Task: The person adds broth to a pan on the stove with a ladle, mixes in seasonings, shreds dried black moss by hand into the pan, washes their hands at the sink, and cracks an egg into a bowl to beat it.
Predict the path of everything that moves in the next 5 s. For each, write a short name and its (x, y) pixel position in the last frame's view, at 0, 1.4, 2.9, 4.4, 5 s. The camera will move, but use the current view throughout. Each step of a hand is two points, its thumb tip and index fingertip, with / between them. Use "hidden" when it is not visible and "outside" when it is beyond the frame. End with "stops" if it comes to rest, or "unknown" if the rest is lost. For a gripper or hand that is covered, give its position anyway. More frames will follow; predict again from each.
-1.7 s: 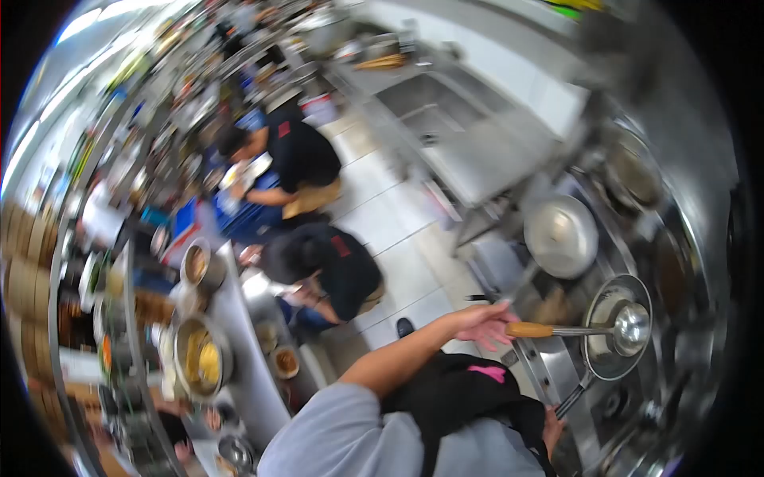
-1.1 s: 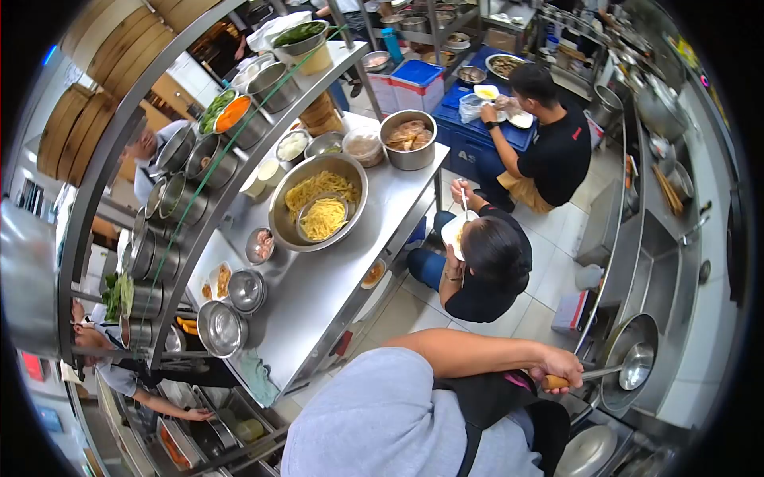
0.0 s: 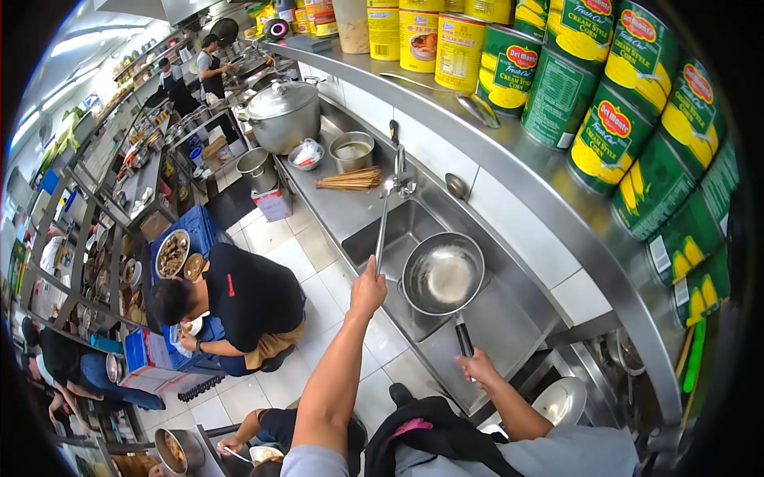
steel ladle with wooden handle: (383, 227) (410, 313) (381, 337) (350, 303) (368, 322)
dark pan with black handle: (443, 274) (417, 257) (418, 254) (402, 249) (414, 251)
left hand: (382, 274)/(370, 254) (384, 382)/(381, 365) (390, 397)/(384, 389) (377, 379)/(371, 369) (384, 380)/(376, 368)
right hand: (457, 355)/(464, 353) (439, 320)/(447, 321) (439, 308)/(450, 313) (427, 318)/(437, 317) (441, 309)/(447, 310)

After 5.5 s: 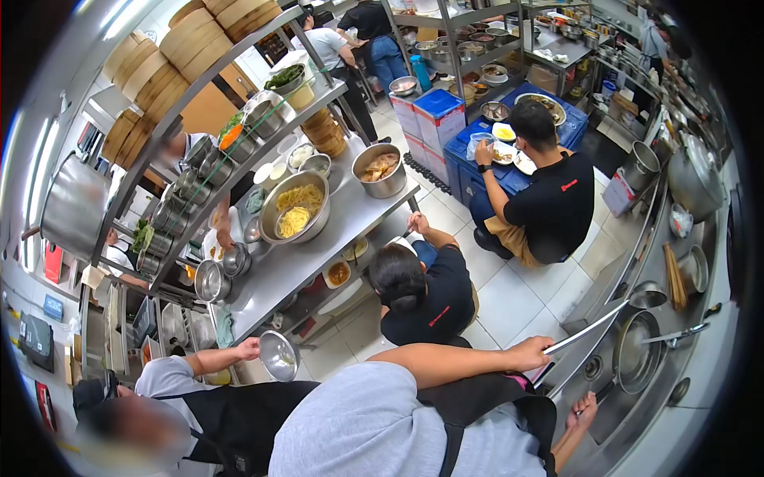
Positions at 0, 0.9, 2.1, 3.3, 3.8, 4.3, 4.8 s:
steel ladle with wooden handle: (594, 326) (601, 310) (663, 273) (683, 283) (690, 314) (625, 345) (549, 450)
dark pan with black handle: (636, 353) (629, 342) (635, 341) (642, 343) (636, 376) outside outside
left hand: (548, 355)/(553, 347) (543, 348)/(549, 340) (613, 286)/(612, 287) (647, 273)/(643, 273) (665, 277)/(661, 291) (591, 314)/(604, 313) (549, 383)/(544, 382)
right hand: (594, 388)/(591, 400) (586, 389)/(585, 388) (579, 375)/(580, 383) (589, 354)/(587, 360) (577, 369)/(571, 374) (497, 452)/(489, 454) outside

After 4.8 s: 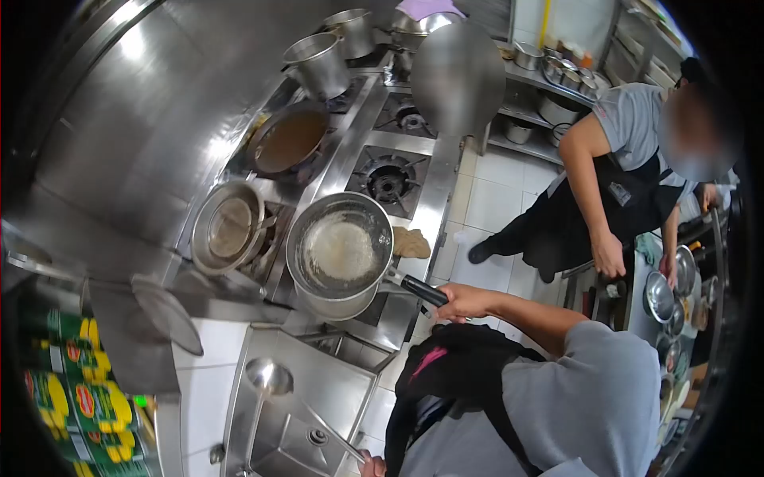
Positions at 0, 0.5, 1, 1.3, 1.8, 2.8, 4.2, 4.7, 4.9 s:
steel ladle with wooden handle: (320, 420) (387, 179) (395, 142) (408, 151) (427, 140) (427, 140) (408, 161) (411, 137) (417, 137)
dark pan with black handle: (340, 247) (388, 113) (387, 82) (382, 93) (377, 125) (355, 235) (355, 255) stops
silver frying pan: (340, 308) (340, 308) (340, 308) (340, 308) (340, 308) (307, 301) (376, 168) (382, 156) (382, 156)
brown rag: (411, 243) (411, 243) (411, 243) (411, 243) (393, 235) (406, 232) stops
left hand: (359, 449)/(362, 444) (411, 223)/(408, 227) (425, 169)/(427, 175) (428, 168)/(430, 177) (399, 222)/(394, 226) (403, 276)/(408, 283) (446, 181)/(452, 193) (452, 166)/(436, 169) (323, 336)/(311, 357)
right hand: (436, 316)/(441, 309) (463, 168)/(468, 165) (465, 116)/(467, 112) (465, 112)/(467, 107) (459, 109)/(455, 105) (425, 186)/(422, 182) (451, 160)/(458, 159) (457, 143)/(464, 148) (502, 158)/(504, 159)

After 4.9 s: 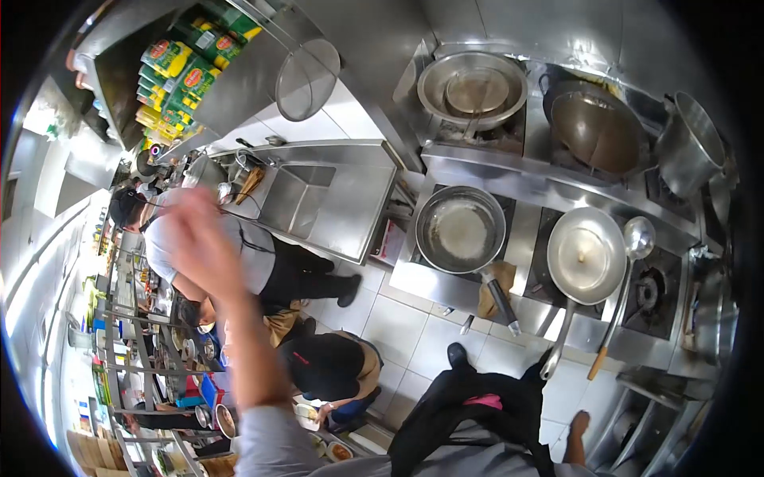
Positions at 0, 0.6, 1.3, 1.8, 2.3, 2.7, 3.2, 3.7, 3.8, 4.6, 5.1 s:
steel ladle with wooden handle: (622, 298) (622, 298) (622, 298) (622, 298) (622, 298) (622, 298) (622, 298) (593, 295) (583, 294) (512, 285) (613, 116)
silver frying pan: (586, 255) (586, 255) (586, 255) (586, 255) (586, 255) (586, 255) (586, 255) (586, 255) (586, 255) (571, 259) (660, 245)
green utility lighter: hidden hidden (350, 329) (418, 275) (215, 269) hidden hidden hidden hidden hidden hidden
brown rag: (497, 290) (497, 290) (497, 290) (508, 289) (529, 314) stops
left hand: (194, 194)/(203, 191) (189, 112)/(186, 93) (352, 341)/(349, 333) (418, 281)/(416, 272) (229, 282)/(221, 269) (207, 113)/(208, 92) (432, 398)/(430, 385) (504, 459)/(502, 457) (536, 459)/(537, 446) (613, 426)/(616, 404) (715, 195)/(708, 172)
right hand: (580, 407)/(579, 409) (453, 307)/(444, 308) (430, 305)/(436, 304) (492, 317)/(499, 298) (508, 387)/(515, 380) (542, 363)/(540, 362) (567, 341)/(562, 340) (600, 385)/(595, 381) (583, 415)/(584, 414) (554, 330)/(554, 339) (673, 343)/(672, 347)

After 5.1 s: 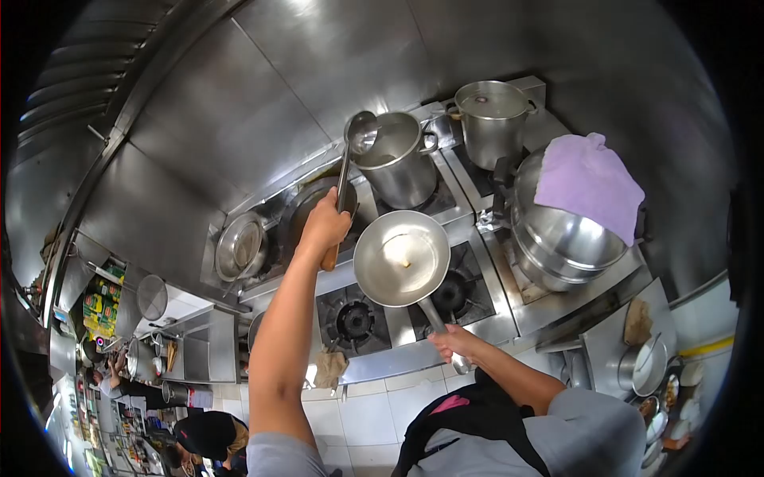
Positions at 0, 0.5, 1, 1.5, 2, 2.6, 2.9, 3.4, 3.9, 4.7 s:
steel ladle with wooden handle: (345, 179) (357, 172) (341, 183) (380, 259) (350, 169) (342, 171) (336, 193) (357, 251) (350, 174) (327, 190)
silver frying pan: (401, 259) (426, 216) (421, 208) (424, 213) (428, 209) (418, 216) (417, 208) (421, 209) (424, 212) (416, 220)
left hand: (343, 210)/(338, 195) (365, 168)/(360, 174) (319, 193)/(313, 203) (364, 310)/(366, 284) (335, 209)/(338, 180) (327, 171)/(322, 177) (309, 207)/(316, 207) (342, 310)/(343, 275) (345, 197)/(348, 191) (300, 199)/(303, 206)
right hand: (429, 336)/(437, 337) (449, 291)/(461, 297) (437, 288)/(452, 297) (445, 291)/(459, 298) (454, 297)/(469, 300) (443, 297)/(457, 302) (442, 290)/(455, 293) (447, 292)/(461, 296) (456, 298)/(469, 301) (452, 301)/(465, 301)

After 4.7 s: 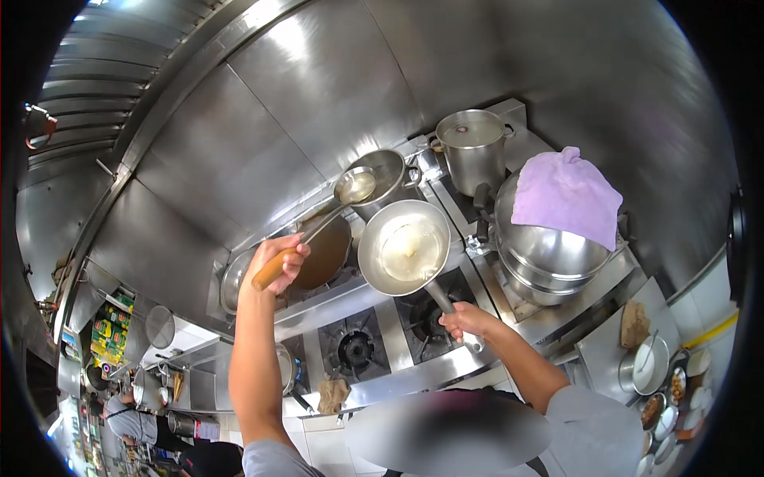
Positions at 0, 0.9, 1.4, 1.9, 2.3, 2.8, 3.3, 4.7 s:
steel ladle with wooden handle: (322, 224) (313, 390) (296, 391) (287, 410) (288, 416) (310, 409) (321, 412) (307, 233)
silver frying pan: (403, 247) (336, 339) (337, 341) stops
left hand: (295, 232)/(298, 238) (324, 424)/(313, 407) (304, 434)/(293, 416) (302, 448)/(289, 427) (311, 453)/(292, 430) (340, 441)/(317, 418) (341, 441)/(331, 420) (293, 240)/(290, 247)
right hand: (439, 318)/(451, 317) (367, 393)/(371, 390) (355, 395)/(362, 394) (339, 395)/(330, 384) (343, 398)/(339, 385) (427, 354)/(429, 352) (453, 354)/(452, 353) (517, 400)/(518, 397)

